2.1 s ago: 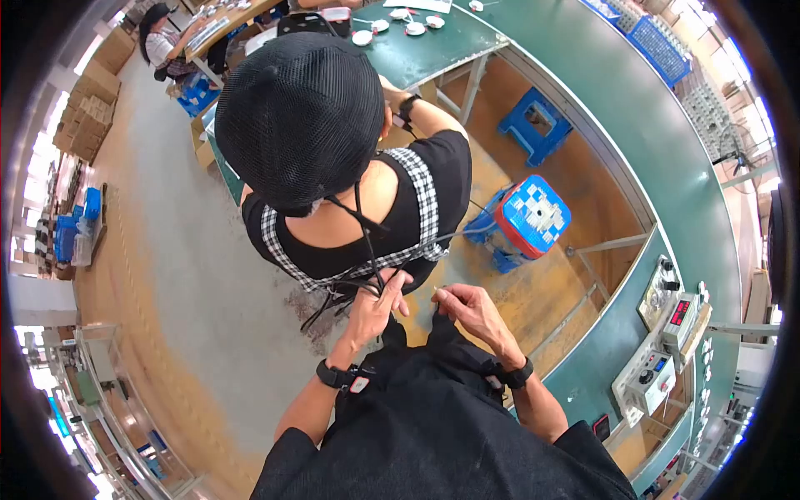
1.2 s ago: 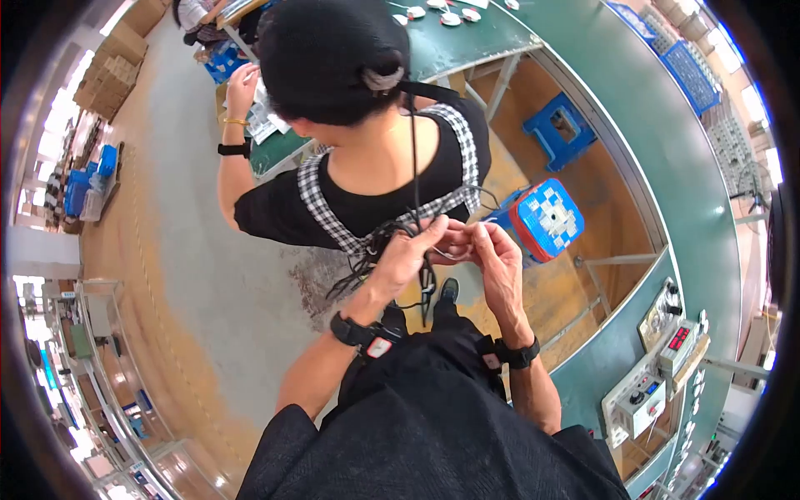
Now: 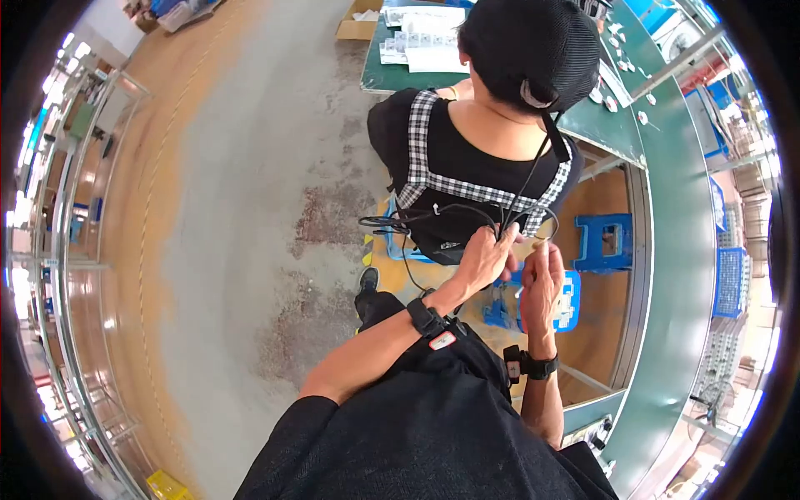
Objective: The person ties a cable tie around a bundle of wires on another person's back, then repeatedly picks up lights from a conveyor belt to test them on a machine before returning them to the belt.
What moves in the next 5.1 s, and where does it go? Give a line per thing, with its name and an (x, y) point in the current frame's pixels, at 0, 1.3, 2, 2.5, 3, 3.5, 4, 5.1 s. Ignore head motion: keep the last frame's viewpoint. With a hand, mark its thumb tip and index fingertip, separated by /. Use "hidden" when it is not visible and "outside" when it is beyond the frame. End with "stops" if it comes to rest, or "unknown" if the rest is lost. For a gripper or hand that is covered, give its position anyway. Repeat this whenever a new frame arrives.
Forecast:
bundle of black wires: (498, 235) (496, 239) (503, 204) (491, 216) (483, 245) (479, 239) (478, 234) (478, 228)
white cable tie: (538, 240) hidden hidden (469, 281) (518, 249) (529, 254) (503, 237) (509, 237)
left hand: (519, 230)/(519, 245) (512, 245)/(514, 250) (516, 224)/(515, 212) (510, 209)/(516, 232) (512, 213)/(518, 229) (505, 217)/(511, 238) (508, 216)/(506, 237) (503, 217)/(493, 238)
right hand: (548, 246)/(532, 251) (385, 301)/(376, 298) (442, 281)/(437, 284) (474, 287)/(468, 294) (550, 253)/(539, 245) (524, 255)/(516, 246) (511, 243)/(503, 238) (501, 243)/(504, 230)

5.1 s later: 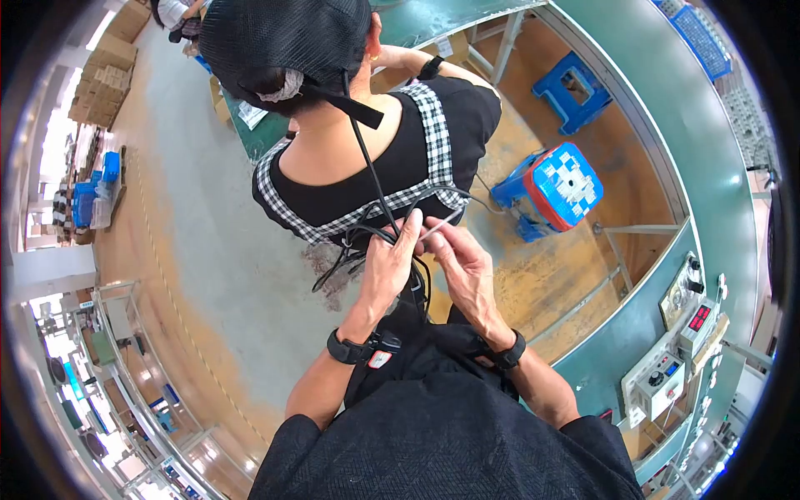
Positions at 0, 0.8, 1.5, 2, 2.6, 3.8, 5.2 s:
bundle of black wires: (402, 242) (407, 234) (419, 253) (420, 252) (387, 257) (392, 257) (423, 245)
white cable tie: (438, 226) (435, 224) (440, 219) (443, 223) (418, 216) (433, 234) (405, 254)
left hand: (415, 215)/(429, 232) (411, 223)/(421, 241) (325, 288)/(305, 267) (347, 280)/(353, 279) (389, 286)/(391, 242) (402, 267)/(404, 244) (436, 259)/(412, 233)
right hand: (432, 243)/(428, 224) (398, 267)/(413, 244) (411, 247)/(412, 236) (427, 236)/(419, 240) (402, 236)/(398, 233) (419, 240)/(414, 250) (402, 256)/(421, 254)

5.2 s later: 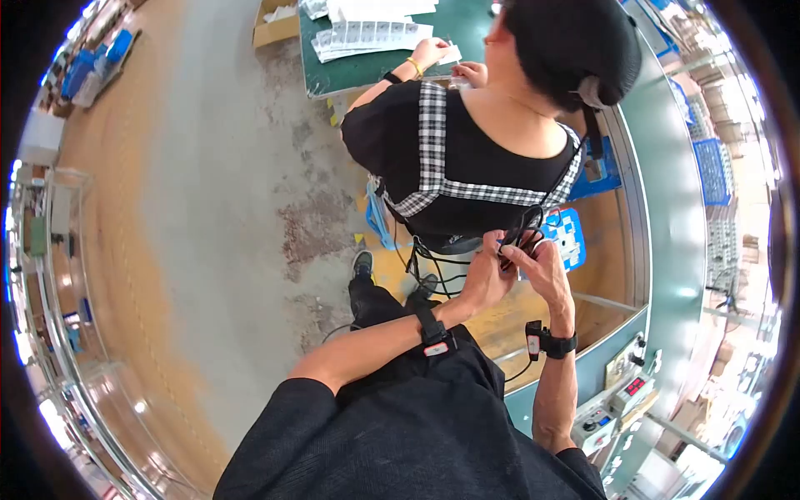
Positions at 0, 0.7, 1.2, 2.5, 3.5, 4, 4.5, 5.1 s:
bundle of black wires: (518, 245) (510, 237) (508, 235) (507, 234) (504, 220) (509, 218) (495, 224) (499, 220)
white cable tie: (502, 247) (515, 243) (513, 260) (487, 218) (482, 215) (490, 222) stops
left hand: (520, 261)/(507, 231) (518, 238)/(521, 231) (528, 250)/(514, 244) (506, 244)/(499, 232) (480, 245)/(492, 217) (483, 224)/(482, 200) (476, 224)/(481, 215) (482, 232)/(481, 211)
right hand: (505, 248)/(512, 252) (510, 245)/(505, 251) (518, 279)/(512, 271) (516, 252)/(513, 240) (494, 235)/(496, 223) (499, 229)/(500, 222) (495, 237)/(496, 236) (496, 238)/(497, 233)

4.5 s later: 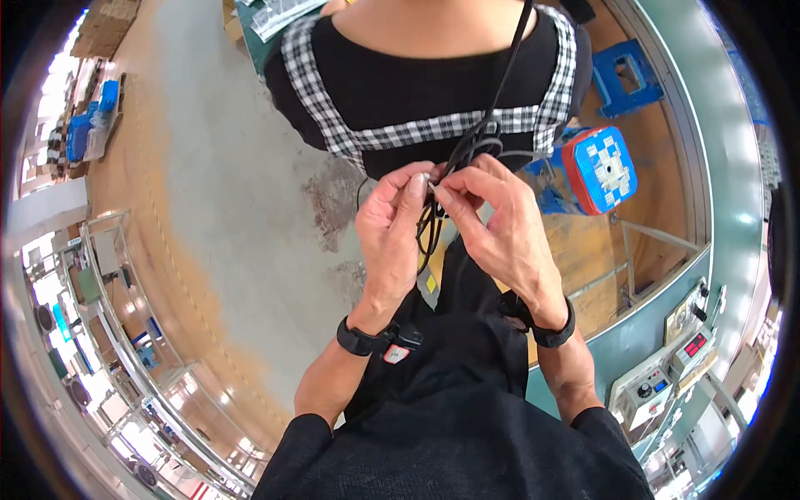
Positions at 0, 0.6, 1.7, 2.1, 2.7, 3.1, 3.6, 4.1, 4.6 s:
bundle of black wires: (448, 175) (457, 167) (466, 169) (463, 172) (453, 166) stops
white cable tie: (429, 182) (437, 181) (455, 184) (449, 183) (439, 179) stops
left hand: (417, 181)/(428, 166) (429, 191)/(428, 160) (445, 189)/(448, 176) (440, 189)/(441, 165) (431, 169)/(412, 144) (434, 180)/(408, 145) (432, 177)/(411, 146) (431, 173)/(416, 146) (430, 180)/(411, 151)
right hand: (447, 196)/(452, 193) (455, 195)/(457, 187) (465, 192)/(467, 184) (468, 193)/(469, 183) (452, 192)/(458, 179) (452, 193)/(459, 180) (456, 185)/(461, 175) (458, 181)/(461, 174) (459, 187)/(464, 180)

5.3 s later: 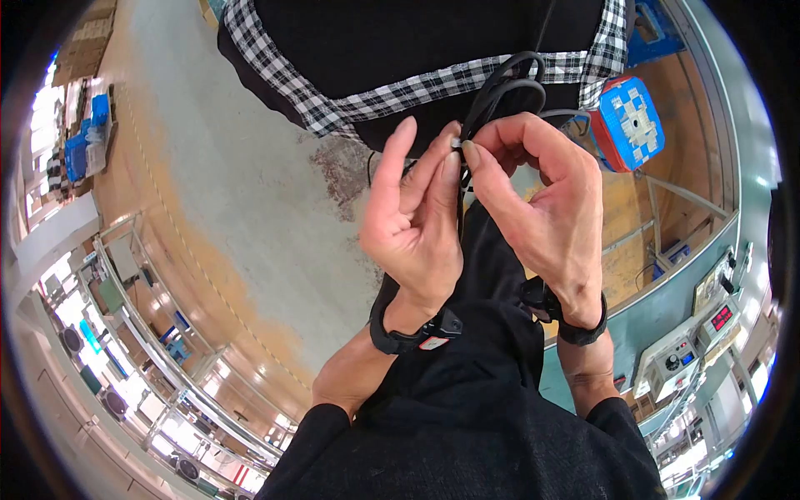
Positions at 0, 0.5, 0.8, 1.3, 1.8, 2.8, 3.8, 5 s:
bundle of black wires: (471, 130) (470, 139) (494, 129) (488, 147) (490, 145) (523, 142) (526, 143) (465, 106)
white cable tie: (456, 144) (452, 148) (438, 160) (459, 165) (465, 164) (490, 160) (495, 157) (445, 125)
left hand: (450, 161)/(408, 118) (441, 157)/(399, 120) (457, 173)/(409, 126) (443, 171)/(409, 135) (452, 179)/(417, 137) (475, 178)/(424, 121) (475, 176)/(433, 132) (437, 126)/(397, 87)
right hand: (479, 157)/(484, 148) (469, 166)/(480, 156) (455, 178)/(463, 161) (479, 191)/(488, 181) (479, 191)/(490, 185) (495, 183)/(497, 166) (500, 180)/(507, 168) (462, 150)/(462, 126)

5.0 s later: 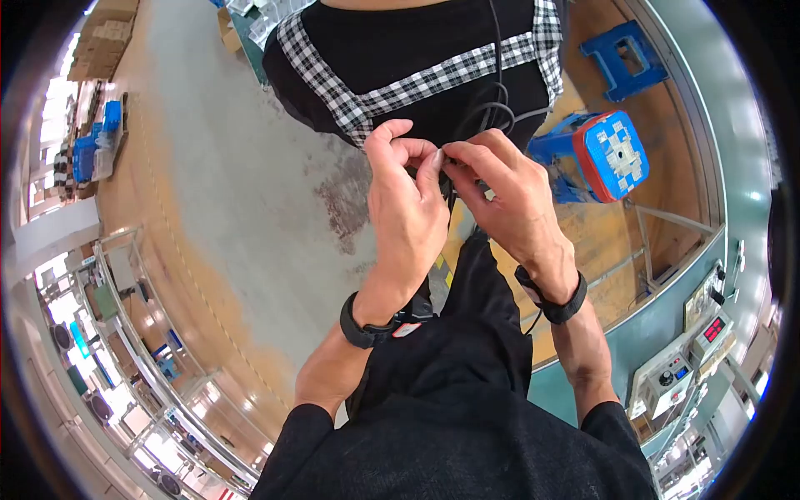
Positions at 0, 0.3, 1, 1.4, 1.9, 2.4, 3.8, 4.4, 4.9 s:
bundle of black wires: (460, 142) (459, 130) (485, 146) (478, 170) (489, 154) (482, 145) (435, 183) (435, 183) hidden
white cable tie: (442, 157) (443, 149) (472, 169) (472, 186) (495, 170) (469, 174) (419, 168) hidden hidden
left hand: (437, 154)/(409, 124) (440, 140)/(418, 112) (485, 183)/(469, 148) (497, 190)/(496, 166) (508, 172)/(502, 160) (513, 160)/(509, 148) (457, 287)/(464, 271) (542, 270)/(546, 254) (707, 228)/(708, 218)
right hand: (455, 172)/(454, 153) (462, 161)/(460, 144) (482, 186)/(487, 170) (501, 193)/(506, 197) (559, 174)/(553, 177) (490, 211)/(499, 205) (553, 317)/(547, 320) (606, 323)/(598, 318) (649, 362)/(645, 358)

